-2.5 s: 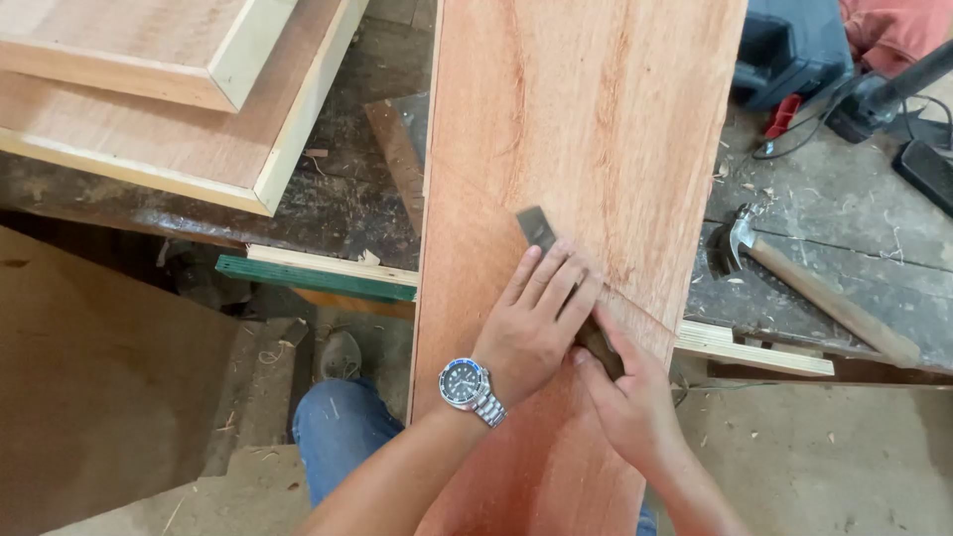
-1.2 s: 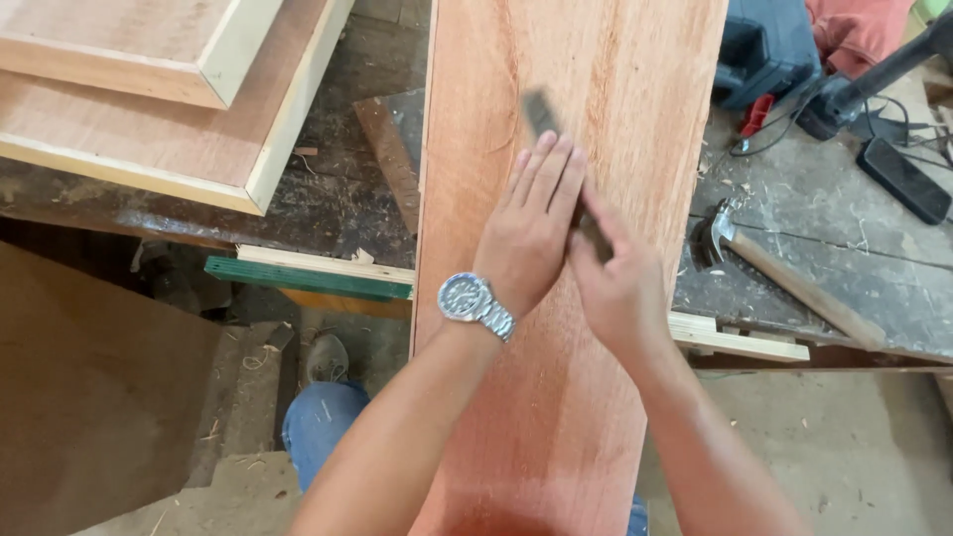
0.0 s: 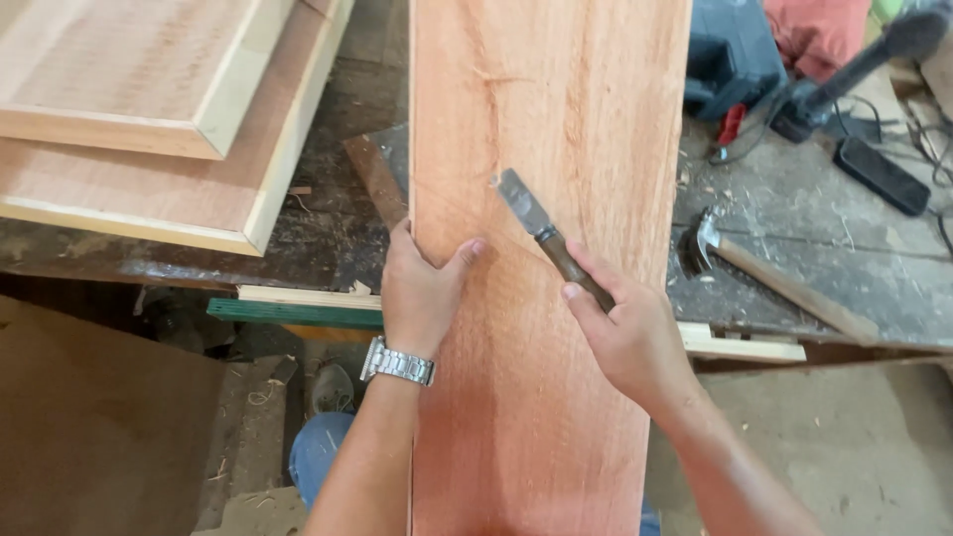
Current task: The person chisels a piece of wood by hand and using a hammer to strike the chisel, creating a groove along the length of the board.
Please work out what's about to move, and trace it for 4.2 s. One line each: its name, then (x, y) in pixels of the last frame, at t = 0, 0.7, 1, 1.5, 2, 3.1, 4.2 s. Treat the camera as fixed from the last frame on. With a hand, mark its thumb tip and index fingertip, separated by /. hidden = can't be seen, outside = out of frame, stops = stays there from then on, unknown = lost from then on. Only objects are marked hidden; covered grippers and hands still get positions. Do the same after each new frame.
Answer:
wood-handled chisel: (551, 241) (548, 186) (548, 172) (580, 113) (553, 155) (558, 47) (557, 90)
long reddish plywood board: (541, 261) (539, 262) (540, 250) (539, 235) stops
right hand: (560, 279)/(567, 230) (568, 237)/(569, 198) (568, 223)/(571, 184) (605, 170)/(605, 127) (577, 206)/(580, 165) (580, 108)/(581, 63) (583, 136)/(584, 100)

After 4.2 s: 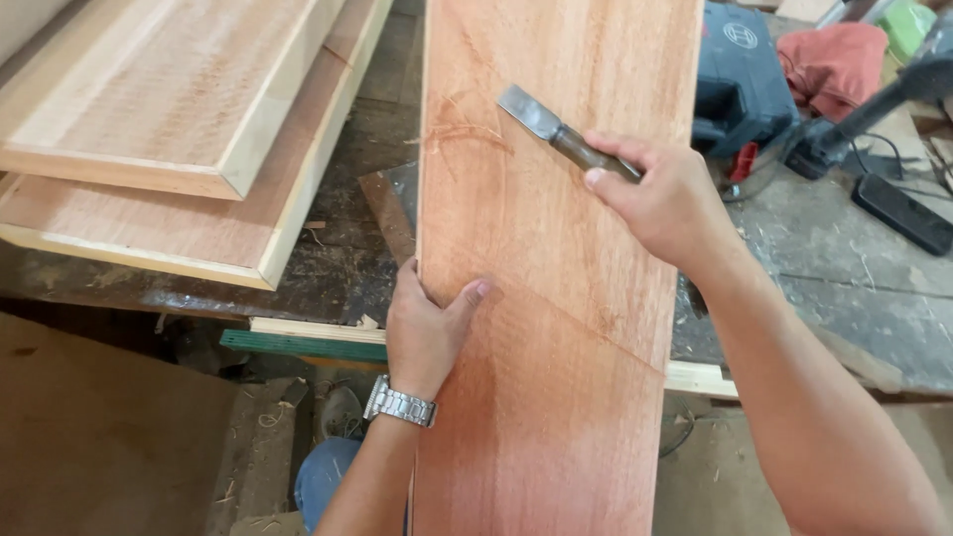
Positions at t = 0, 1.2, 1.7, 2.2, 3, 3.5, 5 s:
wood-handled chisel: (566, 137) (547, 115) (537, 92) (529, 72) (520, 50) (514, 50) (501, 38)
long reddish plywood board: (548, 274) (550, 270) (543, 261) (539, 256) (544, 263) (542, 255) (540, 245)
right hand: (593, 180)/(592, 145) (572, 156)/(573, 126) (564, 131)/(562, 100) (557, 109)/(557, 76) (550, 84)/(544, 52) (541, 84)/(537, 48) (525, 73)/(521, 39)

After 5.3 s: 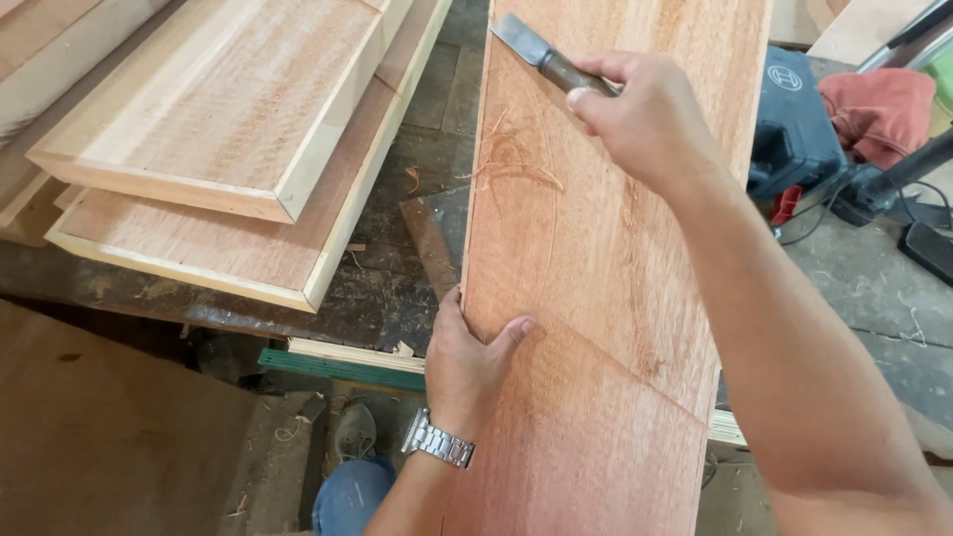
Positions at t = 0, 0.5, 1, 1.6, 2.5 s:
wood-handled chisel: (552, 63) (540, 46) (651, 77) (622, 312) (654, 325)
long reddish plywood board: (596, 295) (592, 299) (619, 319) stops
left hand: (531, 320)/(462, 281) (529, 320)/(462, 283) (567, 338)/(523, 269) (430, 172)/(368, 139) (580, 340)/(529, 274)
right hand: (578, 100)/(573, 70) (563, 80)/(559, 51) (661, 134)/(668, 94) (645, 370)/(643, 325) (662, 380)/(674, 332)

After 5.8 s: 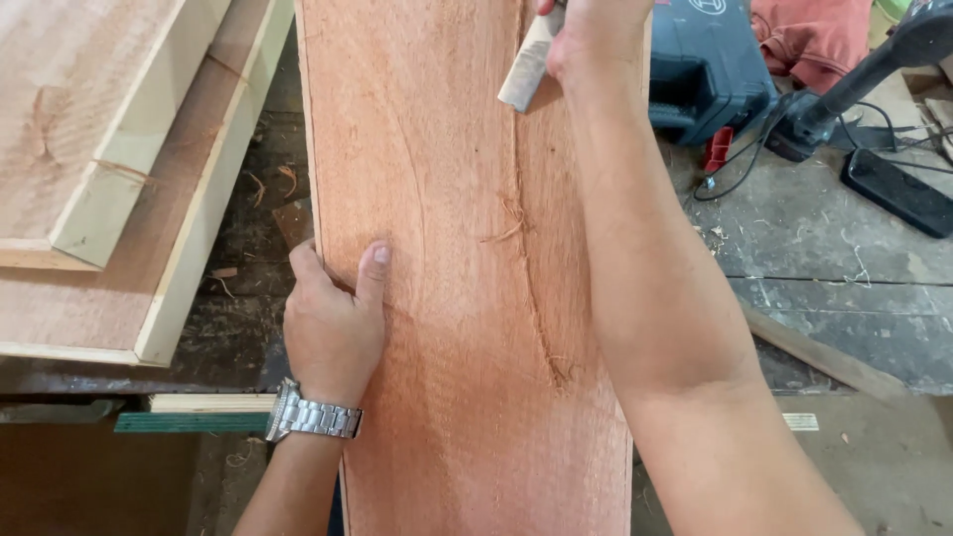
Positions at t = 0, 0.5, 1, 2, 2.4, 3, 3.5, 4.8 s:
wood-handled chisel: hidden hidden (540, 107) (528, 107) (538, 124) (555, 155) (580, 229) (565, 216)
long reddish plywood board: (476, 275) (479, 278) (477, 285) (476, 285) (477, 292) (479, 304) (479, 299) (471, 322)

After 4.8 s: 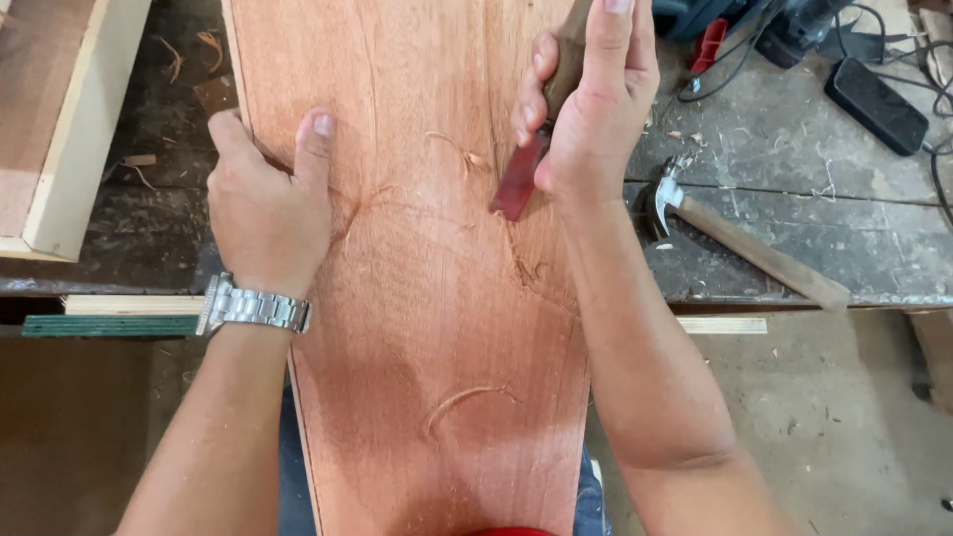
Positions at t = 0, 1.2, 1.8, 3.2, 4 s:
wood-handled chisel: (551, 104) (547, 135) (633, 189) outside outside
long reddish plywood board: (432, 223) (431, 230) (456, 205) (466, 82) (468, 121)
left hand: (325, 118)/(261, 121) (319, 113)/(257, 119) (364, 145)/(256, 71) (379, 159)/(253, 70) (381, 156)/(253, 64)
right hand: outside (605, 52)/(566, 27) (683, 124)/(631, 98) outside outside

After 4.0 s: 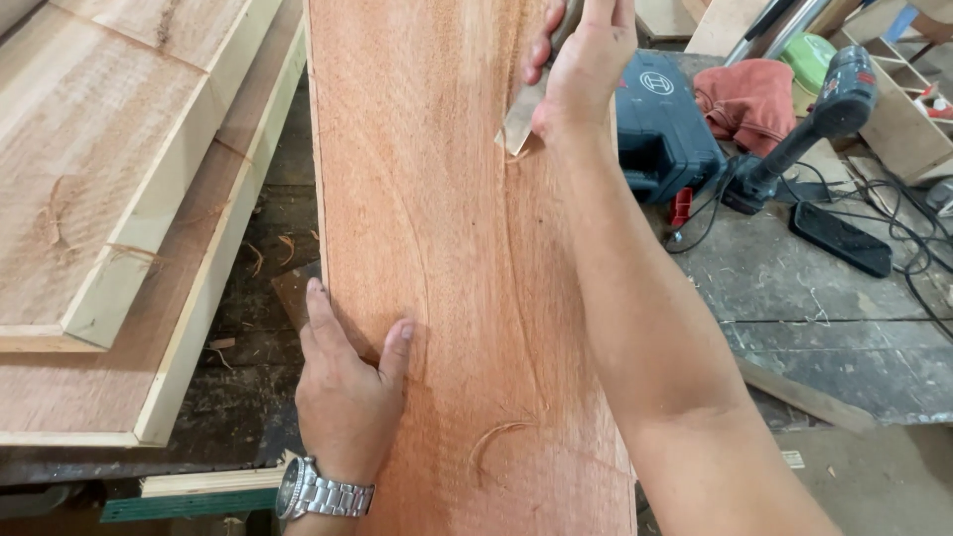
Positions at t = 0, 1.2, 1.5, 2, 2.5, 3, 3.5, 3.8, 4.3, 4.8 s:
wood-handled chisel: (536, 86) (521, 59) (521, 85) (527, 123) (512, 101) (515, 114) (511, 116) (513, 139) (622, 319) (725, 258)
long reddish plywood board: (468, 283) (458, 277) (459, 284) (462, 291) (461, 293) (458, 298) (459, 304) (463, 310) (461, 304) (508, 366)
left hand: (407, 324)/(308, 282) (403, 320)/(304, 283) (403, 322)/(302, 283) (402, 325)/(300, 285) (402, 325)/(300, 286) (401, 329)/(299, 289) (401, 329)/(299, 292) (398, 332)/(297, 295) (364, 317)/(335, 315) (306, 306)/(303, 310)
right hand: outside outside outside/(557, 8) (568, 38)/(539, 62) outside/(548, 16) (578, 2)/(549, 29) (572, 2)/(543, 35) (558, 59)/(525, 82) (581, 299)/(598, 299) (671, 242)/(675, 250)

